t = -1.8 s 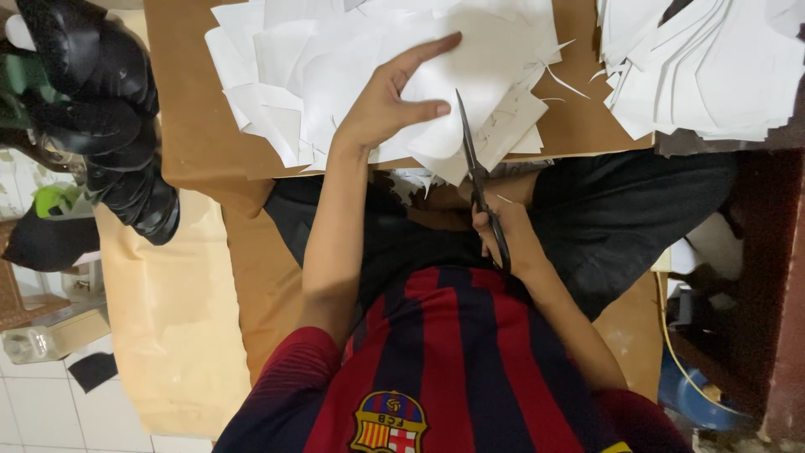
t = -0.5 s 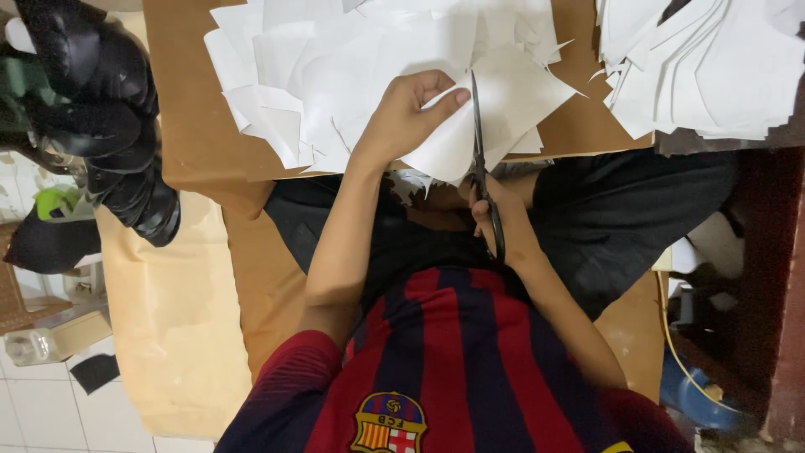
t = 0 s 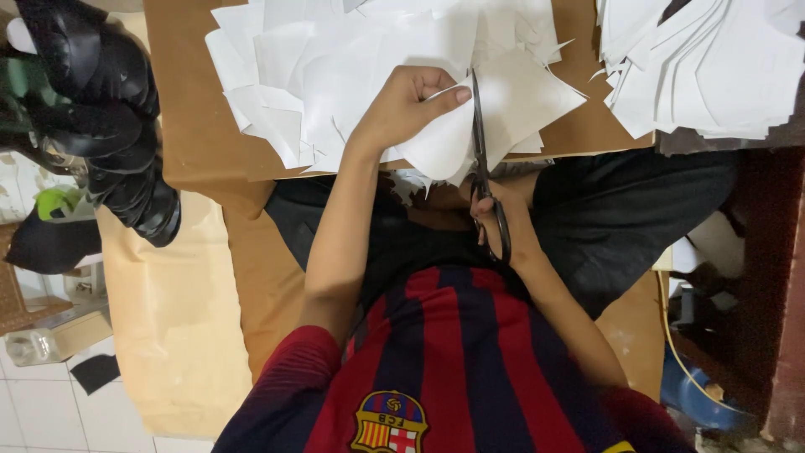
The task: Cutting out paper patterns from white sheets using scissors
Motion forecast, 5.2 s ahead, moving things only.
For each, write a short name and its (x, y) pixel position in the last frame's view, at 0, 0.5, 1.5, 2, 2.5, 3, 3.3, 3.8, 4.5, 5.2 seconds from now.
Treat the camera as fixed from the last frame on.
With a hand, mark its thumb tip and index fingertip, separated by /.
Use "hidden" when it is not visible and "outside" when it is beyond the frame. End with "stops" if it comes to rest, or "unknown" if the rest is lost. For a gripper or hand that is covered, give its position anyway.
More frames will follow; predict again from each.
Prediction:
black scissors: (483, 171) (492, 151) (491, 150) (489, 150) (485, 153) (483, 153) (483, 153) (486, 148) (486, 163) (478, 169)
white paper pattern piece: (445, 133) (453, 103) (435, 87) (436, 62) (448, 64) (438, 64) (433, 65) (441, 78) (431, 75) (457, 76)
left hand: (468, 94)/(456, 108) (464, 106)/(456, 85) (441, 103)/(433, 93) (438, 81)/(367, 32) (466, 92)/(446, 59) (457, 90)/(442, 56) (455, 88)/(441, 53) (465, 110)/(454, 72) (434, 95)/(418, 45) (449, 116)/(444, 49)
right hand: (478, 201)/(476, 216) (497, 172)/(472, 201) (496, 184)/(478, 195) (488, 184)/(476, 196) (478, 189)/(467, 190) (486, 185)/(471, 194) (477, 182)/(473, 198) (479, 179)/(473, 180) (493, 198)/(467, 190) (488, 218)/(474, 203)

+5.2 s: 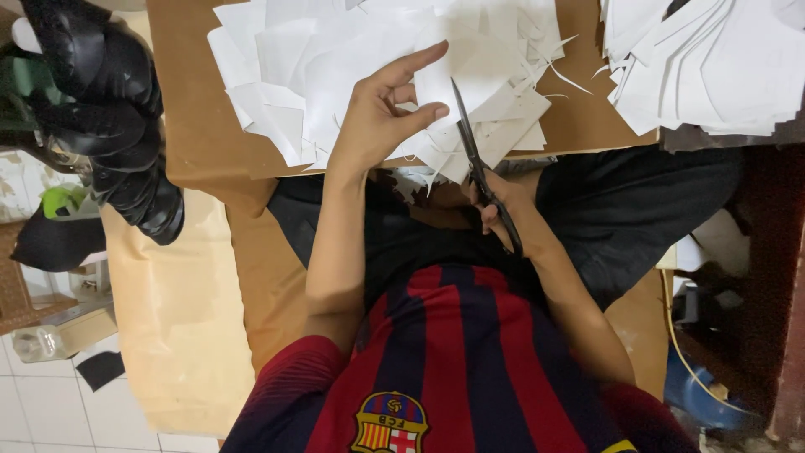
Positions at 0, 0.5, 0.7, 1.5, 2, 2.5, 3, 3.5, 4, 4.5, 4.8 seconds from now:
black scissors: (477, 169) (479, 169) (479, 169) (482, 168) (492, 166) (492, 168) (491, 168) (490, 176) (493, 183) (493, 173) (519, 141)
white paper pattern piece: (455, 76) (458, 76) (458, 76) (457, 93) (454, 98) (455, 100) (451, 98) (461, 133) (494, 137) (505, 120) (472, 86)
left hand: (448, 116)/(442, 49) (452, 117)/(446, 52) (453, 118)/(445, 54) (451, 119)/(436, 63) (454, 119)/(444, 82) (460, 127)/(446, 87) (466, 129)/(424, 59) (459, 107)/(458, 102) (471, 115)/(464, 121) (470, 111)/(471, 122) (459, 102)/(458, 93)
right hand: (487, 218)/(473, 203) (493, 219)/(465, 188) (493, 213)/(466, 194) (506, 209)/(469, 206) (513, 207)/(478, 210) (493, 208)/(480, 209) (485, 203)/(486, 212) (506, 200)/(474, 202) (511, 194)/(477, 202) (485, 174)/(485, 200) (509, 157)/(500, 185)

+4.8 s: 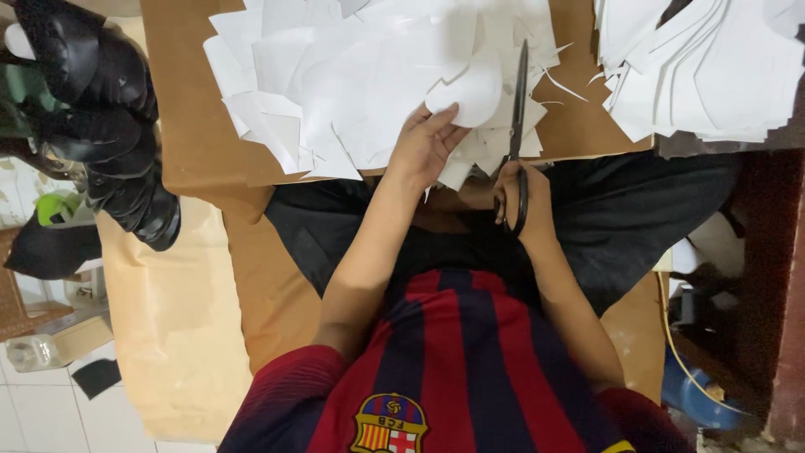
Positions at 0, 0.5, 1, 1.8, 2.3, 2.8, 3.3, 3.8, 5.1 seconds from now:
black scissors: (514, 145) (525, 130) (525, 138) (517, 137) (516, 142) (507, 155) (510, 160) (506, 157) (516, 148)
white paper pattern piece: (468, 91) (498, 27) outside hidden hidden hidden hidden hidden hidden
white paper pattern piece: hidden hidden hidden (454, 89) (405, 67) (462, 115) (465, 118) (459, 115) (471, 118)
left hand: (455, 106)/(454, 97) (488, 44)/(485, 52) (446, 83)/(446, 56) (480, 111)/(443, 76) (424, 89)/(388, 91) (474, 126)/(462, 106) (475, 140)/(478, 161) (473, 130)/(476, 142) (488, 116)/(477, 135)
right hand: (505, 160)/(497, 187) (513, 153)/(504, 172) (511, 160)/(506, 181) (503, 160)/(499, 171) (503, 170)/(497, 185) (497, 193)/(474, 164) (502, 203)/(486, 149) (511, 199)/(484, 167) (492, 177)/(486, 195)

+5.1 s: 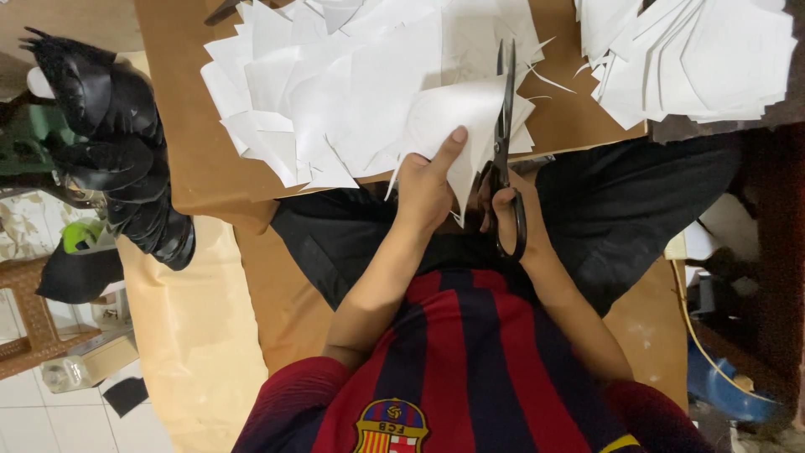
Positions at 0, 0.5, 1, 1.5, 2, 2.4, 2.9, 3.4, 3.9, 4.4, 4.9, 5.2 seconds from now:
black scissors: (502, 151) (496, 154) (483, 158) (485, 157) (479, 161) (476, 163) (486, 146) (489, 148) (481, 155) (483, 159) (481, 162) (482, 166)
white paper pattern piece: (453, 126) (448, 107) (419, 91) (423, 103) (412, 81) (399, 70) (436, 92) (435, 95) (420, 95) (406, 91) (422, 104) (420, 102)
left hand: (468, 123)/(462, 141) (423, 121)/(452, 110) (468, 99)/(471, 115) (463, 108)/(450, 98) (442, 108)/(437, 106) (427, 95)/(438, 112) (457, 121)/(433, 137) (461, 124)/(442, 135) (445, 104)/(434, 103) (430, 97)/(410, 92) (432, 124)/(430, 107) (428, 123)/(429, 102)
right hand: (480, 181)/(477, 199) (503, 187)/(475, 204) (477, 181)/(469, 208) (479, 176)/(473, 202) (484, 183)/(477, 212) (469, 197)/(470, 210) (481, 174)/(471, 157) (490, 186)/(477, 196) (476, 188)/(475, 207) (486, 194)/(464, 200) (492, 203)/(471, 200) (484, 200)/(475, 215)

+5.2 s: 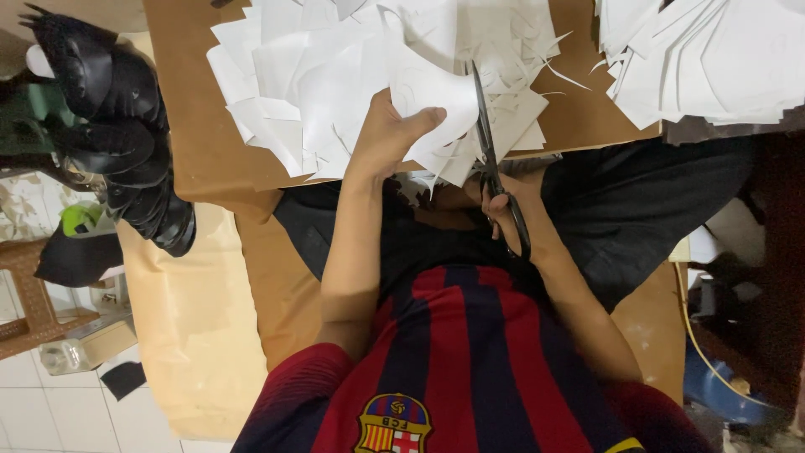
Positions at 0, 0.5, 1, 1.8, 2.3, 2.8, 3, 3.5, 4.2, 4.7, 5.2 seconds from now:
black scissors: (491, 161) (484, 171) (481, 170) (486, 186) (490, 183) (493, 157) (499, 149) (494, 149) (486, 154) stops
white paper pattern piece: (430, 93) (422, 88) (433, 110) (444, 154) (444, 154) (449, 95) (452, 111) (442, 108) (422, 67) (421, 64) (451, 89)
left hand: (438, 115)/(439, 94) (435, 98)/(428, 94) (444, 127)/(441, 116) (462, 130)/(460, 134) (465, 128)/(461, 134) (474, 101)/(457, 92) (474, 125)/(458, 105) (457, 121)/(446, 108) (423, 88)/(423, 82) (423, 78)/(418, 98) (453, 105)/(446, 99)
right hand: (492, 196)/(481, 211) (482, 208)/(492, 222) (483, 223)/(484, 219) (470, 219)/(474, 209) (487, 232)/(490, 239) (485, 192)/(476, 195) (490, 183)/(478, 160) (498, 195)/(475, 194) (485, 202)/(482, 204) (484, 202)/(488, 207) (491, 197)/(484, 213)

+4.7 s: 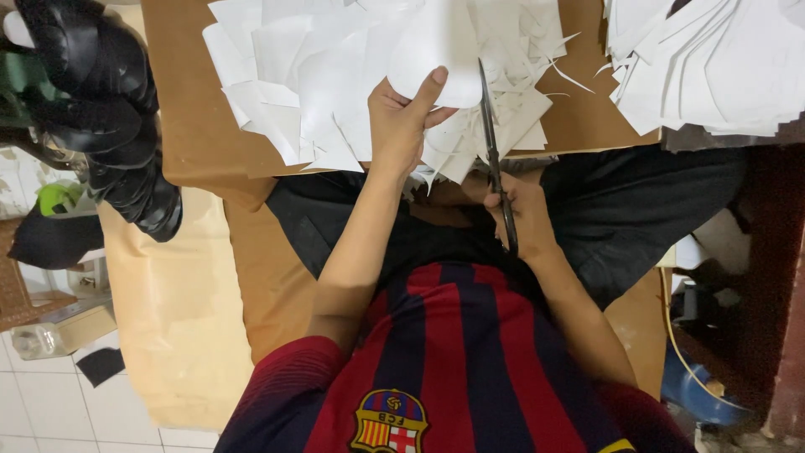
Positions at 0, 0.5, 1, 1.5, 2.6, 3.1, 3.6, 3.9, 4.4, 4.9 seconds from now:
black scissors: (493, 159) (499, 156) (501, 155) (503, 153) (511, 150) (509, 151) (508, 157) (487, 168) (492, 169) (493, 164)
white paper pattern piece: (435, 58) (463, 86) (467, 93) (465, 94) (458, 96) (461, 74) (449, 44) (475, 50) (486, 59) (488, 65)
left hand: (437, 73)/(429, 93) (464, 102)/(456, 96) (469, 110)/(462, 102) (470, 112)/(465, 104) (449, 111)/(436, 76) (446, 106)/(443, 78) (432, 88)/(425, 50) (455, 101)/(453, 50) (471, 119)/(463, 56) (466, 124)/(460, 64)
right hand: (487, 202)/(491, 206) (499, 197)/(489, 213) (503, 202)/(480, 176) (493, 193)/(493, 203) (500, 180)/(495, 199) (496, 177)/(494, 198) (498, 197)/(491, 188) (487, 216)/(476, 197) (509, 218)/(471, 193) (509, 214)/(477, 197)

